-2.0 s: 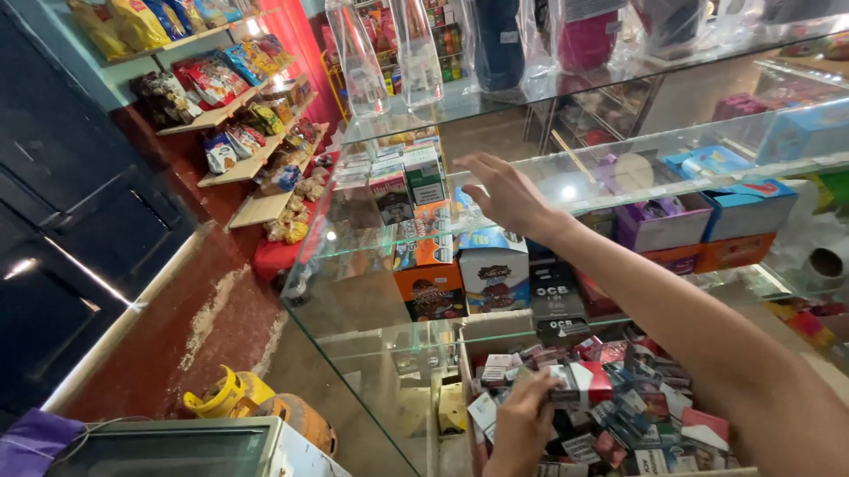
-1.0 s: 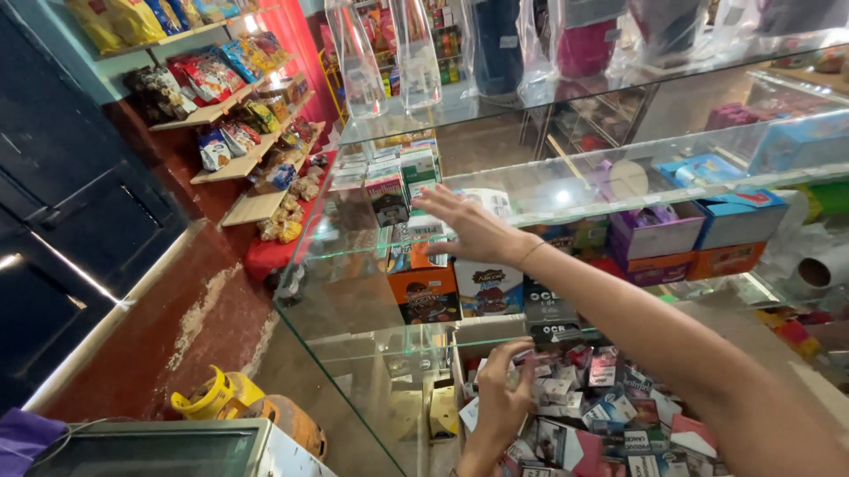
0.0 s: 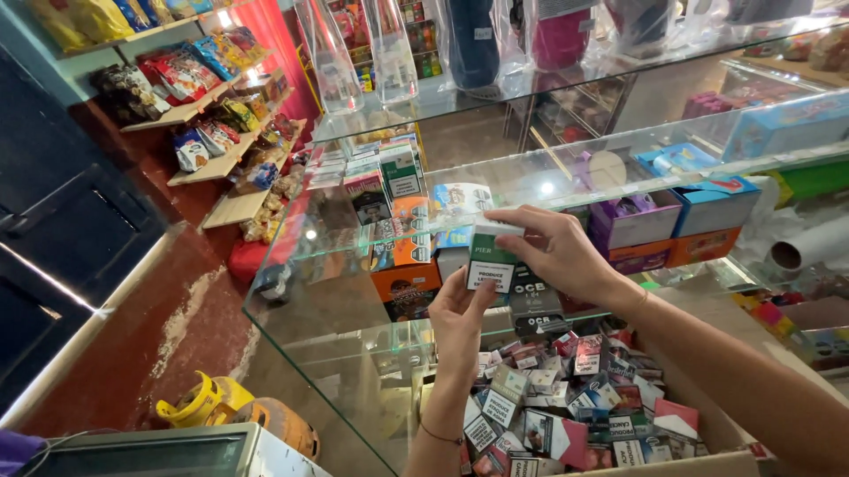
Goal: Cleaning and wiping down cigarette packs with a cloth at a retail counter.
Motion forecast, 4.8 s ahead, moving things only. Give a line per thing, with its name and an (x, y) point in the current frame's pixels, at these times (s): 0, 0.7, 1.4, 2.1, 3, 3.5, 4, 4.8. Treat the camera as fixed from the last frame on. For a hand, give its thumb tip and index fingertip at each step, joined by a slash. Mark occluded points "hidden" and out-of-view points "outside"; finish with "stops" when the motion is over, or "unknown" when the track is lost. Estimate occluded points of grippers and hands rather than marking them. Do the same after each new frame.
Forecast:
green and white Pier cigarette pack: (494, 258) (575, 409) (590, 410) stops
green and white Pier cigarette pack: (401, 175) (401, 175) (421, 185) (505, 255) (489, 361) (475, 357) hidden hidden
pink and black Marlboro cigarette pack: hidden hidden (399, 166) (399, 166) (399, 166) (411, 170) (500, 253) (520, 304)
left hand: (499, 280)/(484, 261) (548, 417)/(560, 400) (562, 419)/(548, 363) (501, 282)/(494, 266) (478, 403)/(485, 381) (488, 396)/(483, 368) (507, 307)/(499, 281) (526, 338)/(512, 331)
right hand: (495, 238)/(481, 212) (443, 194)/(433, 156) (425, 193)/(425, 178) (503, 237)/(495, 213) (422, 173)/(401, 134) (402, 180)/(415, 176) (509, 239)/(501, 208) (511, 189)/(507, 187)

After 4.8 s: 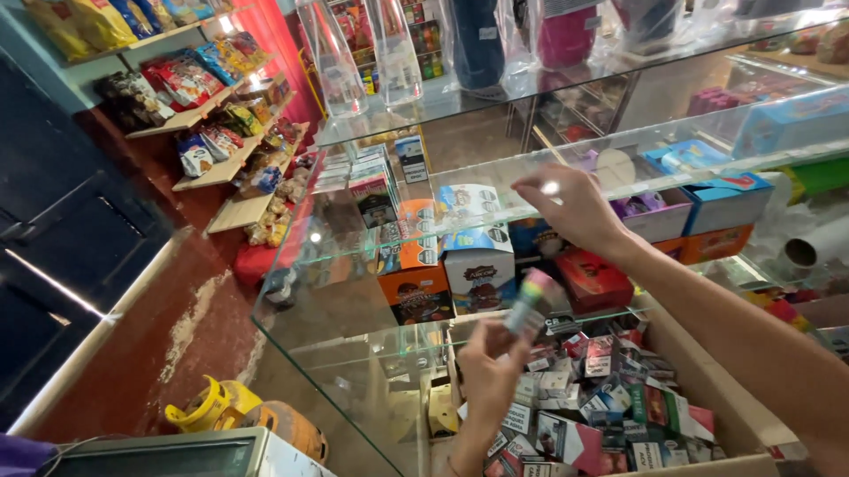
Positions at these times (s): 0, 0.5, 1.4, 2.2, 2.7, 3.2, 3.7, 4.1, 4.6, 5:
pink and black Marlboro cigarette pack: (528, 305) (567, 359) hidden hidden hidden hidden hidden hidden hidden hidden
blue and black cigarette pack: (411, 159) (411, 159) (528, 225) (574, 294) (609, 376) hidden hidden hidden hidden hidden
pink and black Marlboro cigarette pack: (373, 201) (373, 201) (373, 201) (373, 201) (373, 201) (373, 201) (373, 201) (379, 214) (485, 270) (511, 286)
left hand: (534, 338)/(520, 331) (541, 387)/(558, 369) (559, 368)/(541, 338) (558, 317)/(551, 306) (583, 412)/(605, 379) (587, 404)/(589, 383) (556, 396)/(558, 376) (542, 386)/(548, 368) (487, 314)/(455, 300) (509, 313)/(508, 301)
right hand: (518, 188)/(513, 187) (425, 169)/(405, 131) (540, 211)/(532, 188) (590, 263)/(578, 251) (551, 256)/(541, 248) (381, 238)/(366, 191) (378, 265)/(357, 192) (378, 223)/(374, 209) (483, 261)/(472, 233) (507, 276)/(494, 245)

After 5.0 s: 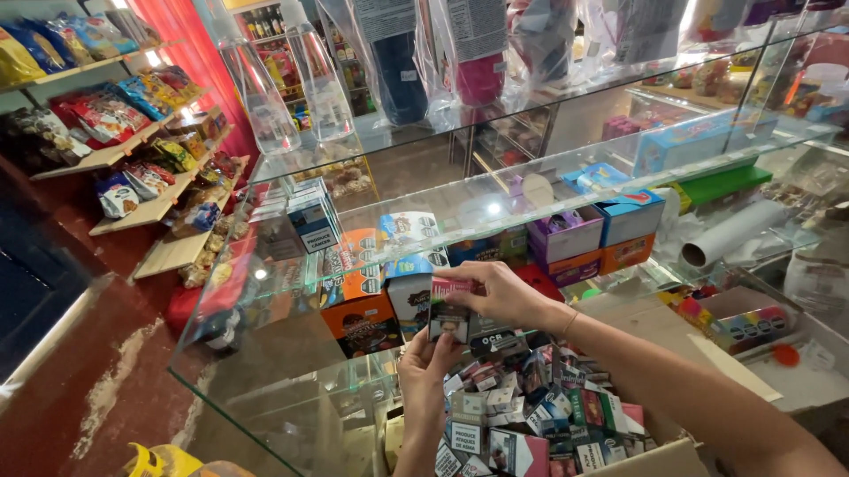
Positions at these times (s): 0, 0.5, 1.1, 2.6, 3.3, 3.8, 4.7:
pink and black Marlboro cigarette pack: (450, 307) (439, 323) (552, 417) stops
light blue cigarette pack: (313, 223) (313, 223) (313, 223) (438, 313) (515, 399) (504, 409) (486, 427)
green and white Pier cigarette pack: hidden hidden hidden (308, 221) (308, 221) (339, 224) (451, 290)
left hand: (450, 334)/(450, 322) (442, 340)/(440, 333) (538, 450)/(541, 417) (443, 340)/(439, 328) (518, 434)/(508, 411) (529, 450)/(506, 421) (458, 319)/(455, 306)
right hand: (445, 297)/(432, 269) (432, 263)/(424, 259) (329, 236)/(307, 199) (450, 262)/(448, 259) (328, 238)/(305, 195) (345, 239)/(338, 226) (455, 270)/(449, 244)

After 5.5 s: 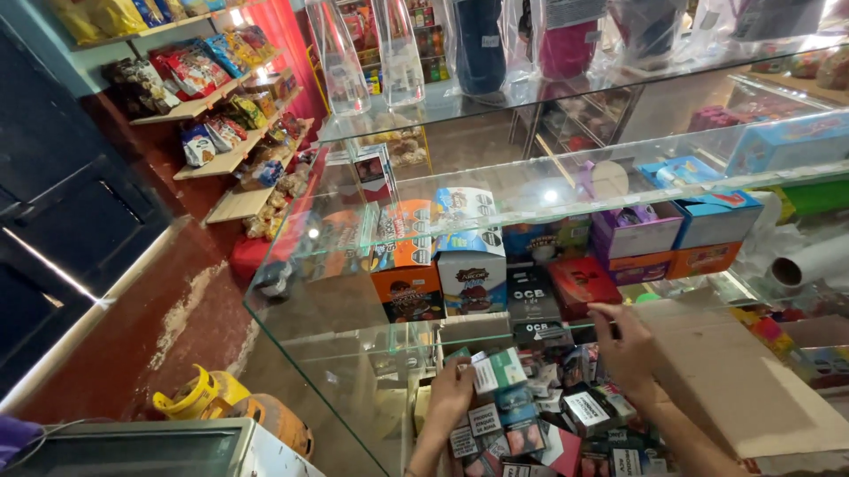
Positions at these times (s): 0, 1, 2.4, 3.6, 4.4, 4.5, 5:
red and white Marlboro cigarette pack: (371, 172) (371, 172) hidden (624, 280) (595, 380) (592, 377) (605, 374)
left hand: (470, 365)/(473, 362) (554, 431)/(518, 377) (382, 185)/(374, 145) (593, 313)/(571, 308) (366, 196)/(369, 143) (371, 193)/(376, 142) (384, 189)/(383, 186)
right hand: (592, 316)/(592, 306) (558, 438)/(548, 412) (613, 343)/(610, 342) (606, 300)/(617, 295) (602, 365)/(593, 361) (598, 369)/(593, 365) (603, 362)/(602, 359)

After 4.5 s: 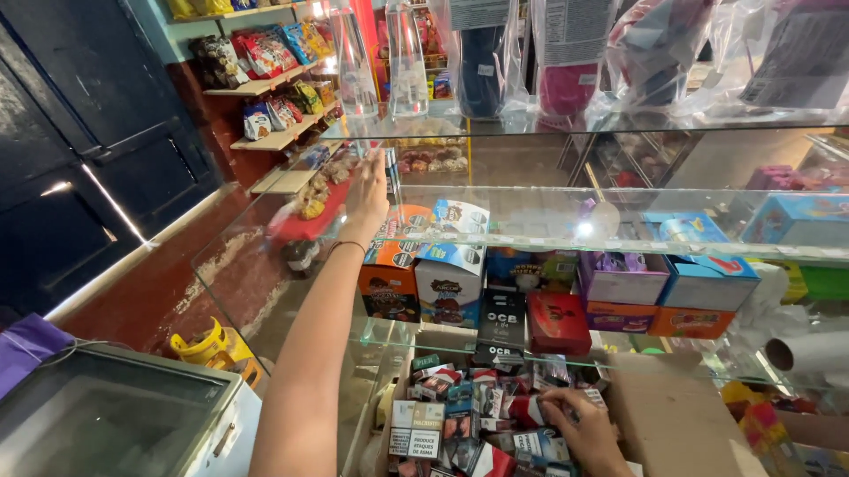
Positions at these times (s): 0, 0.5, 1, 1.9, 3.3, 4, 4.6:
dark cigarette pack with white label: (390, 167) (384, 169) (523, 300) (534, 365) hidden hidden hidden
dark cigarette pack with white label: hidden hidden (385, 172) (385, 172) (457, 234) (544, 358) (548, 393)
left hand: (367, 191)/(379, 146) (377, 191)/(374, 188) (509, 287)/(506, 266) (436, 229)/(439, 225) (446, 245)/(441, 231) (523, 350)/(520, 333) (510, 441)/(510, 422)
right hand: (546, 406)/(543, 401) (549, 400)/(551, 397) (557, 342)/(559, 308) (554, 364)/(552, 338) (565, 378)/(561, 372) (551, 364)/(558, 331) (568, 396)/(560, 381)

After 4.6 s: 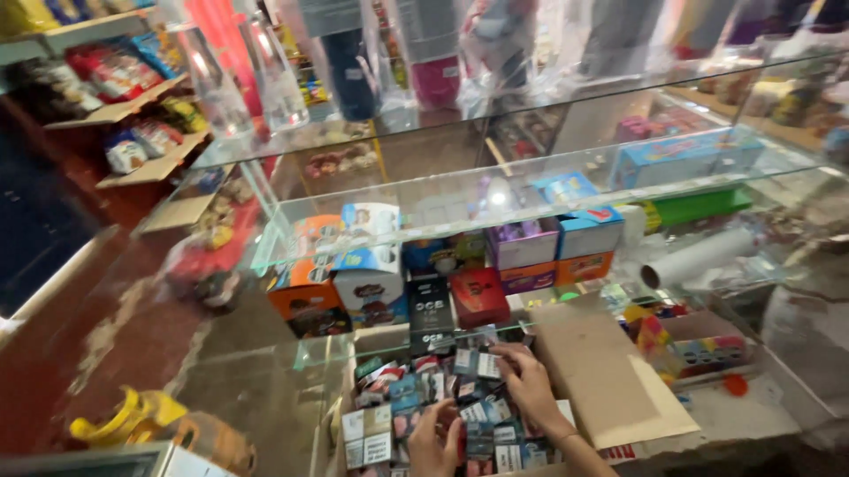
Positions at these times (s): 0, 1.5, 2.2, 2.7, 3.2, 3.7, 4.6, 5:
white paper towel roll: (698, 258) outside outside (823, 263) outside (761, 314) (739, 251) (758, 251)
white paper towel sheet: hidden hidden hidden hidden hidden (694, 310) (573, 345) (591, 362)
left hand: (457, 417)/(454, 400) (689, 309)/(658, 274) (683, 279)/(710, 255) (595, 301)/(606, 326) (816, 359)/(713, 273) (661, 289)/(664, 287) (542, 319)/(533, 332) (553, 336)/(550, 343)
right hand: (499, 361)/(489, 349) (758, 248)/(778, 195) (749, 236)/(728, 237) (772, 243)/(734, 251) (740, 299)/(708, 281) (736, 306)/(713, 284) (761, 241)/(761, 237) (778, 253)/(802, 229)

